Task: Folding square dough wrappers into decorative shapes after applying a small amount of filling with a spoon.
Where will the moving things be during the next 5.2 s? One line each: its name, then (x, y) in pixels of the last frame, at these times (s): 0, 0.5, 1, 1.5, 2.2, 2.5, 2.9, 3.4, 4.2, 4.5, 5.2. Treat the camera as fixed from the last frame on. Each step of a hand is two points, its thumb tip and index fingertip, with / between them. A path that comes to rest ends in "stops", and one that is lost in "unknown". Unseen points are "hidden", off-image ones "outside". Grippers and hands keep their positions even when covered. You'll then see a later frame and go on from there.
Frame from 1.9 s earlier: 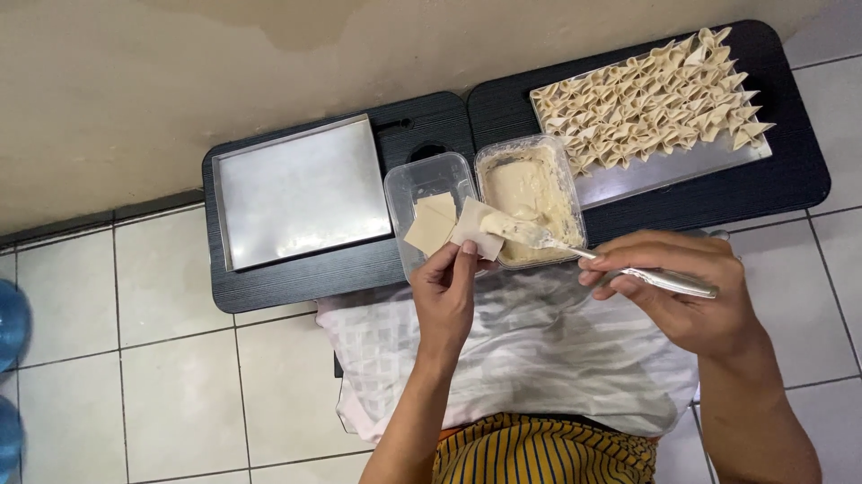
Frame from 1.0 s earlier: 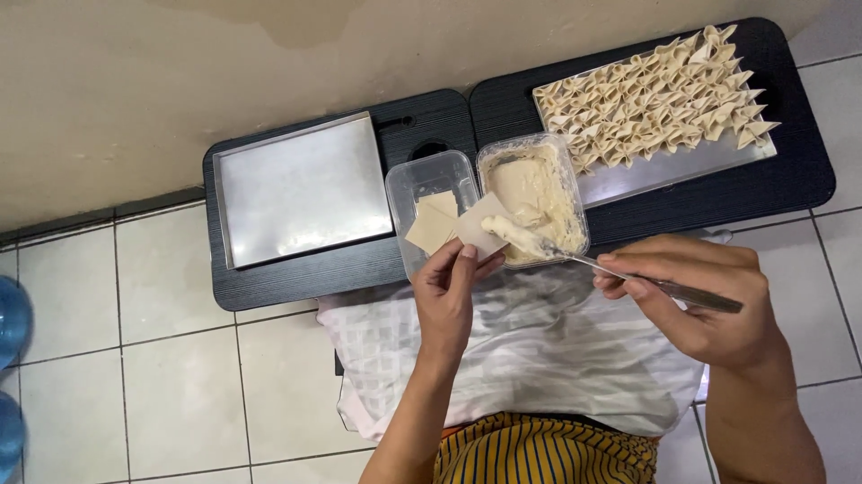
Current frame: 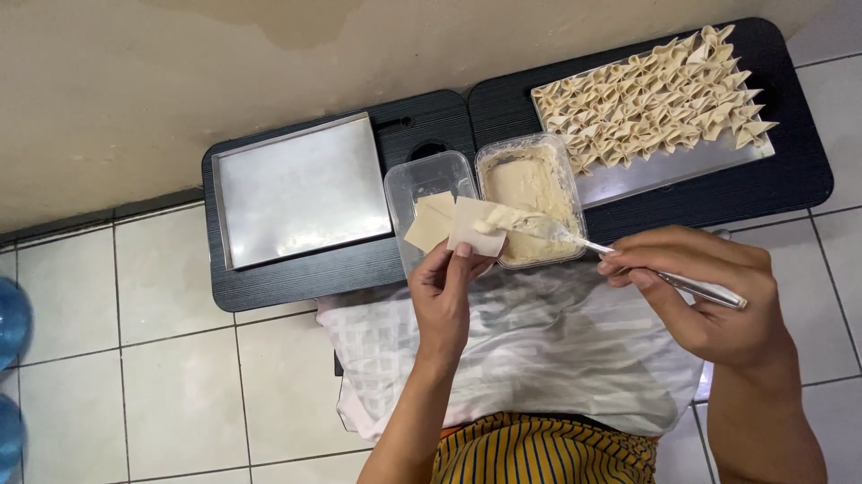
metal spoon: (613, 254) (609, 249) (600, 256) (601, 257) (615, 265) (605, 260) (609, 251) (590, 264) (623, 264) (612, 273) (618, 257)
left hand: (464, 247)/(482, 236) (476, 248)/(492, 241) (480, 248)/(504, 252) (464, 249)/(494, 244) (469, 252)/(490, 243) (467, 254)/(488, 241) (472, 253)/(494, 247) (460, 250)/(487, 261) (476, 259)/(496, 244) (469, 252)/(497, 249) (453, 243)/(485, 238)
right hand: (630, 280)/(618, 262) (623, 273)/(615, 260) (620, 273)/(605, 253) (629, 272)/(608, 249) (629, 290)/(621, 277) (624, 284)/(612, 258) (621, 275)/(602, 262) (606, 279)/(583, 255) (624, 285)/(618, 268) (620, 295)/(603, 272) (639, 277)/(617, 262)

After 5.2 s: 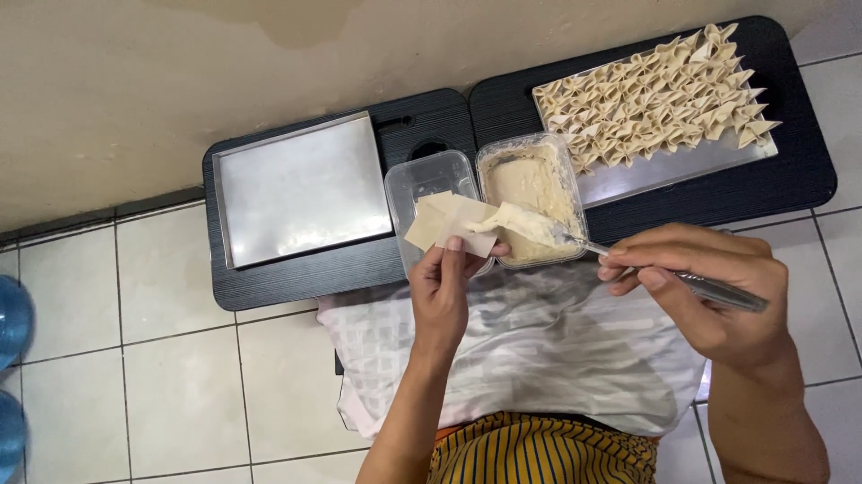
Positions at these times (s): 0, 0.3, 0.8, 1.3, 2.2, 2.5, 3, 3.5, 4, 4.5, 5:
metal spoon: (620, 255) (613, 257) (604, 252) (619, 239) (595, 244) (612, 244) (638, 241) (626, 253) (596, 246) (592, 239) (593, 226)
square dough wrapper: (467, 226) (467, 227) (479, 233) (484, 231) (466, 224) (466, 228) (474, 233) (476, 233) (483, 232) stops
left hand: (454, 240)/(486, 236) (456, 239)/(487, 240) (475, 242)/(507, 247) (473, 241)/(492, 244) (446, 245)/(475, 251) (447, 247)/(478, 235) (453, 251)/(482, 231) (460, 249)/(490, 237) (474, 246)/(503, 243) stops
right hand: (641, 276)/(619, 260) (633, 278)/(612, 259) (620, 266)/(598, 253) (654, 254)/(630, 236) (632, 255)/(606, 236) (639, 264)/(622, 245) (666, 259)/(652, 240) (648, 273)/(631, 255) (616, 265)/(599, 250) (616, 257)/(596, 237) (619, 244)/(599, 224)

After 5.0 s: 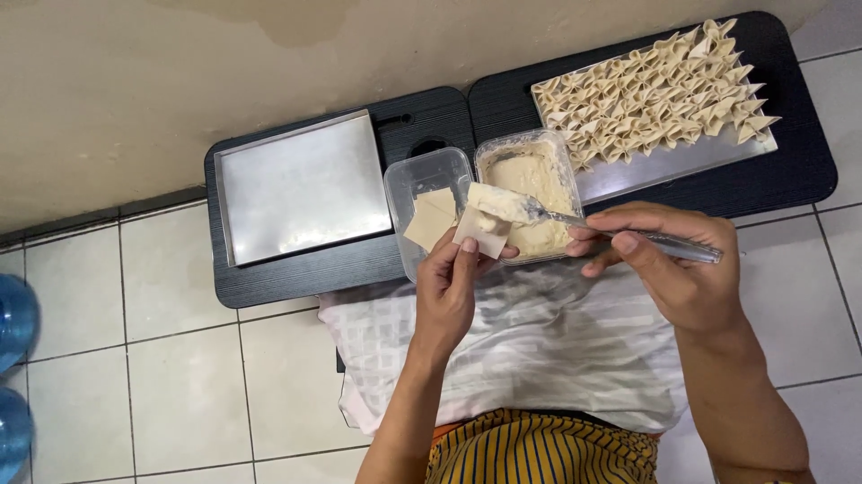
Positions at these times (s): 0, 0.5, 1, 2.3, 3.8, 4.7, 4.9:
metal spoon: (593, 226) (589, 222) (577, 226) (609, 251) (585, 225) (527, 229) (527, 229)
square dough wrapper: (483, 230) (481, 229) (475, 230) (453, 221) (457, 252) (485, 259) (488, 262)
left hand: (473, 239)/(503, 245) (469, 240)/(497, 231) (465, 240)/(494, 238) (438, 245)/(466, 230) (427, 258)/(447, 276) (454, 260)/(478, 249) (462, 261)/(484, 249)
right hand: (618, 243)/(598, 224) (616, 240)/(597, 217) (607, 242)/(585, 222) (651, 268)/(629, 250) (589, 234)/(577, 220) (544, 283)/(542, 277) (520, 281)/(516, 279)

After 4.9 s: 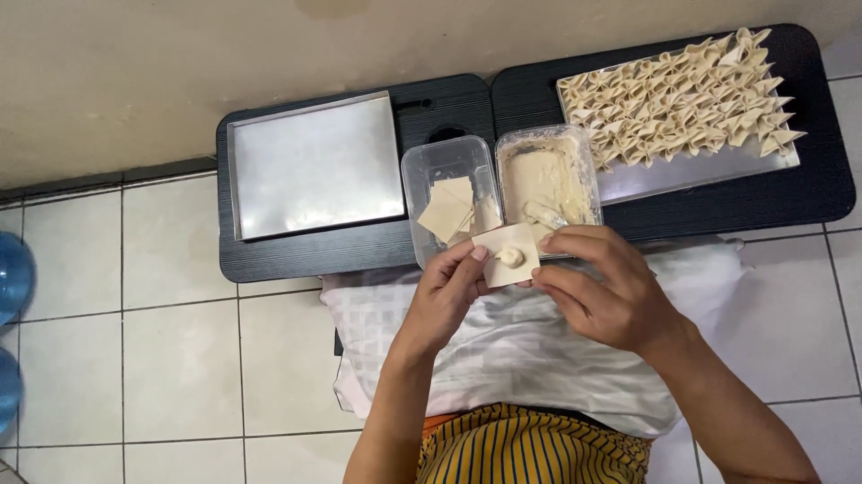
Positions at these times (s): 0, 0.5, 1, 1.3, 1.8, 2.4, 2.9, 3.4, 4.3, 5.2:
square dough wrapper: (506, 255) (524, 256) (528, 265) (525, 263) (529, 269) (540, 267) (545, 265) (545, 266) (547, 270) (545, 262)
left hand: (478, 252)/(501, 241) (491, 261)/(516, 259) (549, 284)/(548, 253) (545, 278)/(548, 260) (544, 277)/(550, 270) (550, 273)/(556, 267) (555, 273)/(563, 262) (550, 276)/(546, 244) (539, 272)/(527, 262) (547, 279)/(541, 265)
right hand: (540, 277)/(537, 275) (553, 258)/(555, 252) (555, 256)/(561, 251) (552, 260)/(556, 257) (555, 259)/(560, 264) (564, 255)/(573, 263) (567, 253)/(579, 261) (567, 264)/(566, 253) (567, 268)/(567, 242) (558, 264)/(561, 241)

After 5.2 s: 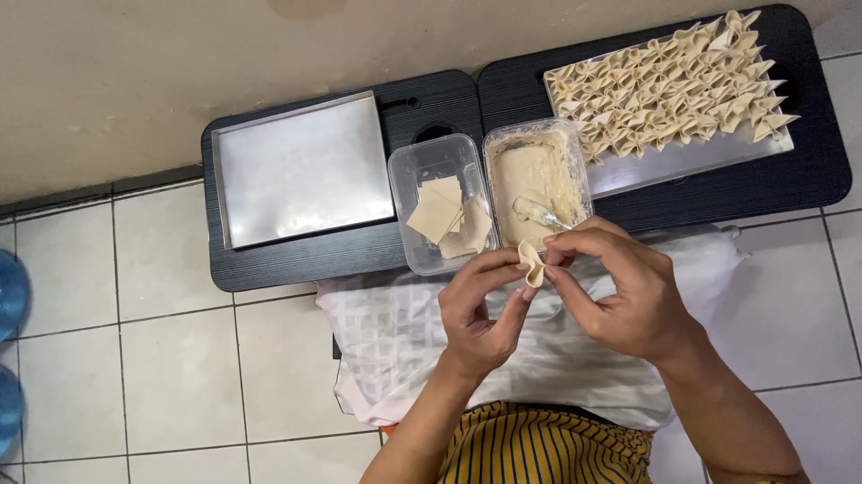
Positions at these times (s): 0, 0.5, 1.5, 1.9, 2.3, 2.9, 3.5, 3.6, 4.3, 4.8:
square dough wrapper: (532, 265) (532, 268) (517, 252) (516, 250) (516, 251) (515, 255) (515, 265) (515, 265) (511, 270) (511, 279)
left hand: (534, 282)/(528, 269) (537, 281)/(533, 274) (503, 263)/(504, 255) (504, 261)/(502, 254) (505, 263)/(503, 258) (506, 263)/(504, 258) (501, 274)/(500, 272) (504, 276)/(500, 272) (502, 284)/(499, 275) (517, 290)/(509, 276)
right hand: (545, 266)/(546, 244) (546, 266)/(545, 244) (541, 272)/(550, 258) (543, 261)/(542, 257) (538, 260)/(533, 251) (534, 264)/(529, 262) (527, 275)/(524, 255) (526, 276)/(523, 259) (515, 275)/(520, 245) (512, 278)/(521, 252)

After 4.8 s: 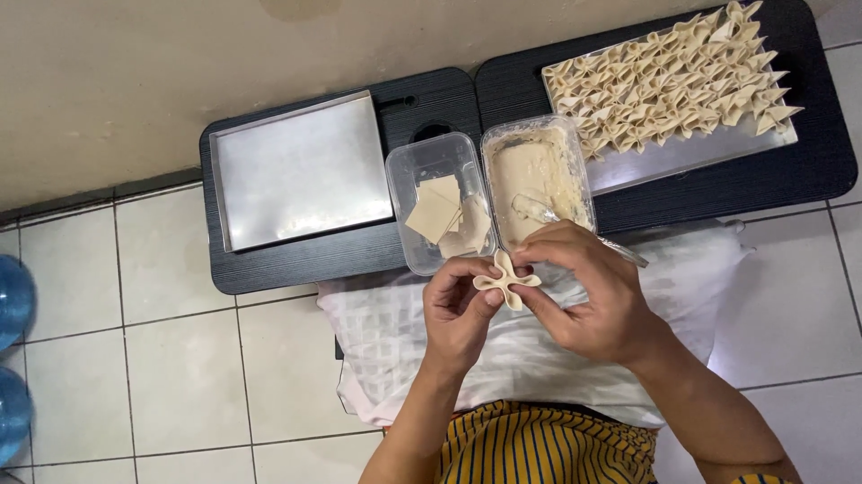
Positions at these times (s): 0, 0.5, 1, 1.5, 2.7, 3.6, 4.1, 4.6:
square dough wrapper: (506, 280) (506, 297) (512, 294) (513, 294) (511, 297) (512, 289) (516, 284) (508, 287)
right hand: (508, 279)/(516, 253) (518, 289)/(526, 269) (525, 292)/(543, 252) (523, 292)/(542, 251) (519, 291)/(533, 262) (529, 280)/(506, 250) (528, 273)/(516, 263) (515, 287)/(510, 276)

